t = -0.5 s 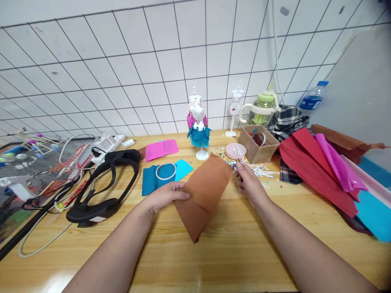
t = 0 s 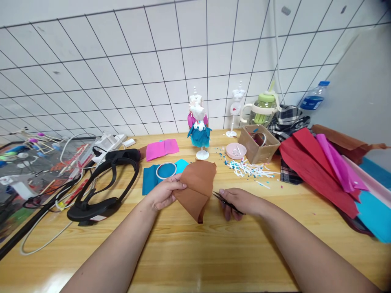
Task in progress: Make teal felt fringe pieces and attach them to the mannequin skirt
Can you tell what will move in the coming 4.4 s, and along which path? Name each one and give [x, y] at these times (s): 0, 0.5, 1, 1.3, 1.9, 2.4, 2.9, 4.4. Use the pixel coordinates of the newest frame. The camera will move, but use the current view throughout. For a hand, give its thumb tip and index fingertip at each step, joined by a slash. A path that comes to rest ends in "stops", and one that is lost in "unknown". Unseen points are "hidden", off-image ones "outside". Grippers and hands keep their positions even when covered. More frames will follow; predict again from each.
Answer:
brown felt sheet: [197, 188] [197, 190] [198, 191] [198, 191] [200, 192] [200, 192] [200, 194] [202, 196]
small black thread snips: [226, 203] [225, 200] [222, 198] [221, 198] [219, 196] stops
left hand: [188, 187]/[193, 175] [187, 187]/[194, 175] [188, 188]/[194, 177] [189, 189]/[195, 178] [194, 190]/[197, 178] [193, 189]/[197, 178] [196, 191]/[199, 179] [203, 193]/[200, 178]

